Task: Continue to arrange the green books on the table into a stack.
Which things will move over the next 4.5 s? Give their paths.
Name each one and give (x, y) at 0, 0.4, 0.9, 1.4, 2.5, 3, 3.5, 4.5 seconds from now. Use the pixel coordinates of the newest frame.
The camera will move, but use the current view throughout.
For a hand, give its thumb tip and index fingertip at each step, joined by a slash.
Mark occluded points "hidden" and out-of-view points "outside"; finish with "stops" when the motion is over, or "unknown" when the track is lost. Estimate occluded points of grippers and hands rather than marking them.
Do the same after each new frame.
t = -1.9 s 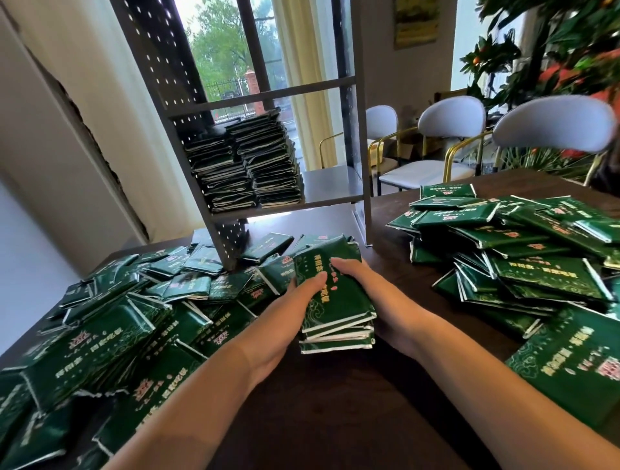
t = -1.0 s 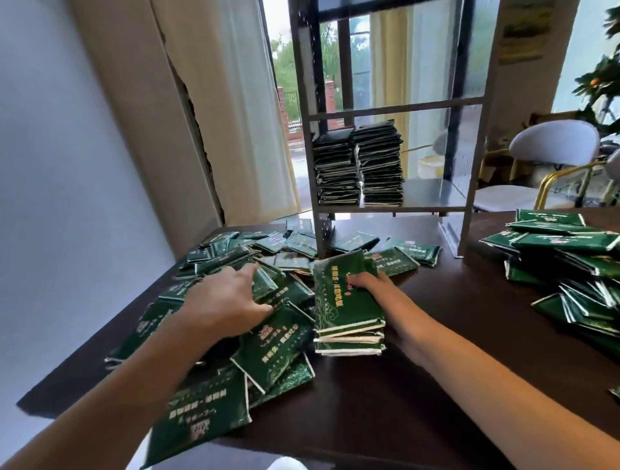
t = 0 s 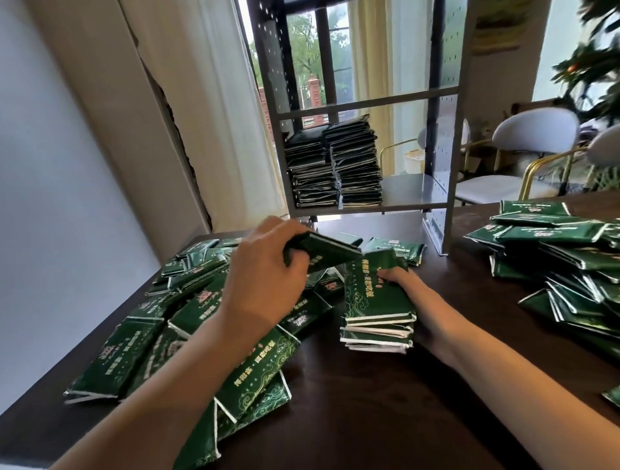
stack of green books: (378, 305) (379, 314) (367, 313) (373, 312) (377, 316) (375, 313) (376, 312) (375, 301)
green book: (323, 249) (362, 272) (367, 278) (377, 286) (377, 292) (381, 288) (381, 290) hidden
green book: (255, 369) (255, 369) (255, 369) (255, 369) (289, 322) (325, 282) (352, 256) (377, 272)
left hand: (295, 244)/(311, 232) (306, 298)/(343, 262) (366, 278)/(348, 254) (363, 284)/(371, 271) (303, 311)/(314, 280) (317, 272)/(325, 226) (326, 258)/(343, 254) (329, 312)/(348, 305)
right hand: (377, 271)/(373, 272) (384, 271)/(377, 271) (391, 256)/(367, 269) (377, 270)/(367, 271) (377, 282)/(371, 281) (378, 281)/(372, 279) (379, 280)/(369, 284) (381, 266)/(387, 262)

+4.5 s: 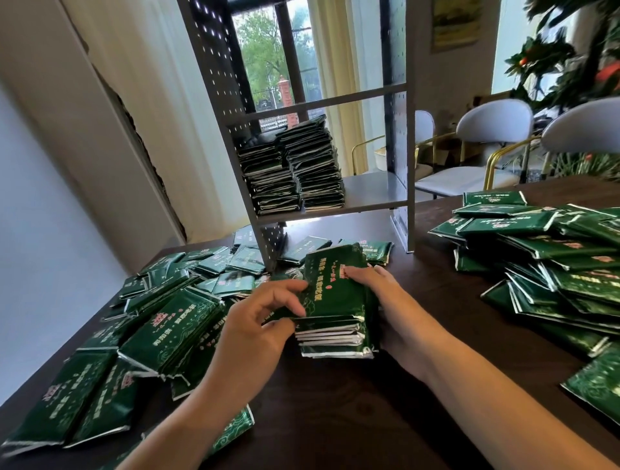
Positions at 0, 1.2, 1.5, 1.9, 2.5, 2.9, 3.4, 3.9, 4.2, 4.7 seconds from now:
stack of green books: (336, 310) (350, 319) (348, 318) (348, 318) (351, 318) (350, 317) (348, 321) stops
green book: (334, 281) (339, 287) (338, 287) (335, 288) (340, 287) (341, 284) (341, 286) (340, 295) hidden hidden
green book: (231, 426) (231, 426) (231, 426) (231, 420) (279, 373) (267, 370) (275, 253) (317, 270) (311, 277) (328, 290)
left hand: (290, 326)/(303, 320) (327, 302)/(347, 302) (294, 347)/(297, 340) (246, 439)/(258, 373) (303, 352)/(296, 334) (285, 337)/(274, 325) (252, 243)/(239, 231) (280, 267)/(279, 270) (291, 278)/(281, 267) (321, 302)/(323, 303)
right hand: (340, 274)/(350, 266) (349, 277)/(343, 270) (345, 279)/(347, 270) (346, 278)/(338, 284) (348, 276)/(340, 283) (349, 275)/(345, 278) (350, 274)/(346, 278) (352, 274)/(343, 274) stops

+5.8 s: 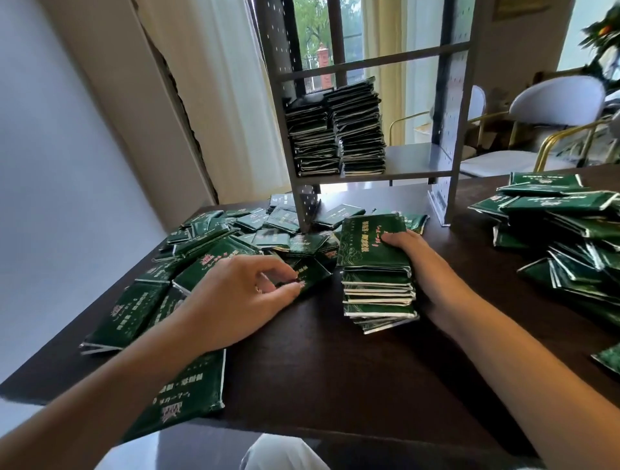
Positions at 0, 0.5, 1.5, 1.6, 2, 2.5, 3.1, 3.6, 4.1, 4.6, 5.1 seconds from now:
stack of green books: (377, 275) (372, 276) (371, 277) (370, 277) (368, 277) (367, 288) (373, 273) (371, 270) (383, 274) (396, 278) (389, 269)
green book: (184, 395) (201, 390) (300, 326) (288, 291) (314, 219) (367, 241) (372, 234) (365, 227) (376, 231) (392, 230) (383, 226)
left hand: (302, 287)/(303, 283) (230, 424)/(242, 347) (313, 284)/(328, 264) (304, 238)/(311, 217) (318, 164)/(324, 148) (399, 190)/(403, 171) (365, 237)/(336, 219) (358, 234)/(379, 249) (358, 231)/(366, 260) (376, 240)/(383, 272) (373, 237)/(399, 259)
right hand: (381, 233)/(377, 233) (373, 236)/(368, 237) (375, 235)/(369, 237) (377, 235)/(367, 238) (376, 234)/(371, 234) (379, 238)/(371, 230) (400, 216)/(366, 222) (392, 219)/(361, 239) (397, 224)/(369, 241) (406, 237)/(377, 257) (398, 238)/(380, 243)

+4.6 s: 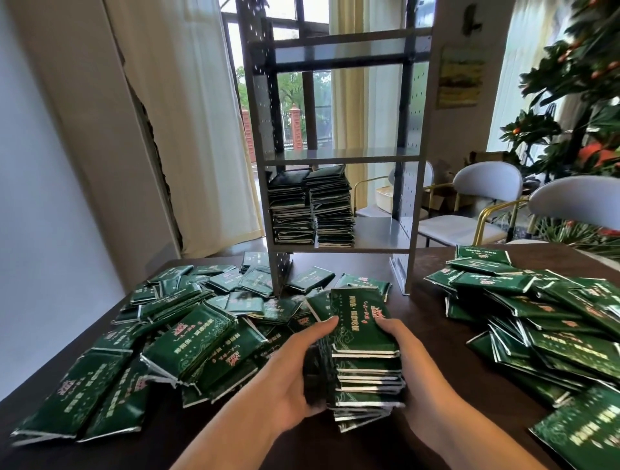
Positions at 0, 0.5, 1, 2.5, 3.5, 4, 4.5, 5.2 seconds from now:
stack of green books: (365, 359) (359, 351) (354, 349) (356, 353) (364, 352) stops
green book: (363, 322) (357, 319) (351, 317) hidden hidden hidden hidden hidden
green book: (278, 310) (278, 310) (281, 310) (348, 311) (361, 314) (364, 315) (364, 314) hidden
green book: (274, 344) (274, 344) (274, 344) hidden (306, 329) (308, 333) (319, 280) (364, 301)
left hand: (348, 324)/(353, 349) (345, 318)/(367, 338) (281, 324)/(286, 290) (305, 337)/(338, 303) (312, 332)/(322, 309) (286, 333)/(301, 323) (299, 286)/(307, 282) (332, 282)/(350, 289)
right hand: (373, 320)/(348, 337) (367, 323)/(351, 325) (364, 311)/(369, 300) (381, 293)/(373, 284) (360, 319)/(363, 299) (364, 324)/(369, 296) (364, 320)/(370, 297) (391, 305)/(360, 318)

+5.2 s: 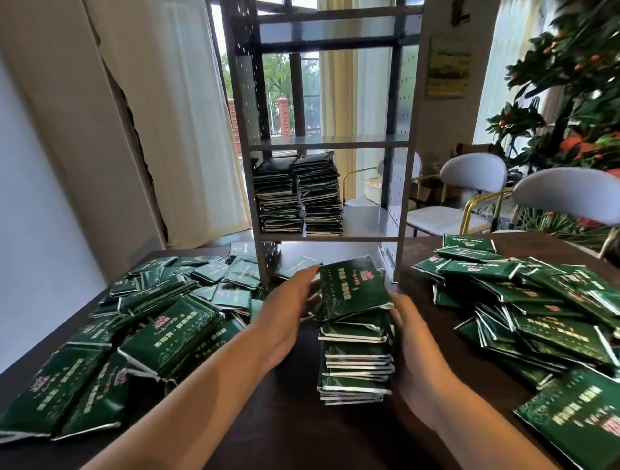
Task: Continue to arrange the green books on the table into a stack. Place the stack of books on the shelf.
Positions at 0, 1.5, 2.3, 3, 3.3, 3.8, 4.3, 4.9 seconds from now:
stack of green books: (356, 337) (382, 209) (382, 201) (382, 201) (381, 202) (380, 195) (376, 198) (370, 199)
green book: (353, 288) (375, 170) (379, 168) (377, 165) (376, 166) (377, 160) hidden hidden
left hand: (320, 270)/(339, 276) (365, 179)/(384, 216) (375, 169)/(379, 212) (389, 247)/(373, 204) (381, 244)/(363, 212) (374, 234)/(372, 221) (377, 246)/(377, 245) (375, 238)/(387, 232)
right hand: (381, 291)/(349, 306) (392, 173)/(372, 196) (396, 187)/(408, 195) (403, 187)/(421, 187) (405, 185)/(422, 182) (406, 180)/(430, 155) (355, 207)/(355, 166) (363, 200)/(363, 174)

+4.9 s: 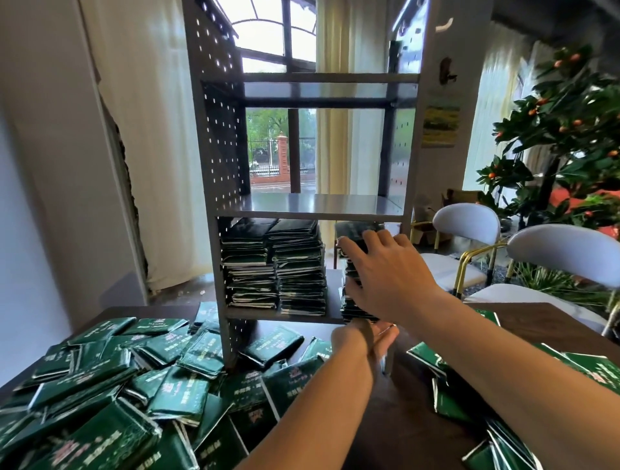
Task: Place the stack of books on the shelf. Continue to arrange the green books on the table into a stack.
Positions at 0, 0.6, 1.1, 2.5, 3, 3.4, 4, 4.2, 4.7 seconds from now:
green book: (293, 386) hidden hidden (216, 421) (207, 410) outside outside outside outside
green book: hidden hidden hidden hidden hidden (238, 398) (238, 398) (250, 391) (291, 381)
left hand: (363, 323)/(377, 316) (358, 294)/(370, 294) (368, 310)/(374, 318) outside/(100, 412) (186, 467)/(168, 397) outside/(257, 426) (280, 431)/(273, 384) (297, 413)/(299, 378) (279, 394)/(278, 401)
right hand: (350, 281)/(350, 247) (346, 265)/(347, 235) (349, 258)/(353, 232) outside/(173, 426) (199, 442)/(195, 449) outside/(307, 461) outside/(322, 462) (340, 464)/(329, 458) (352, 445)/(347, 445)

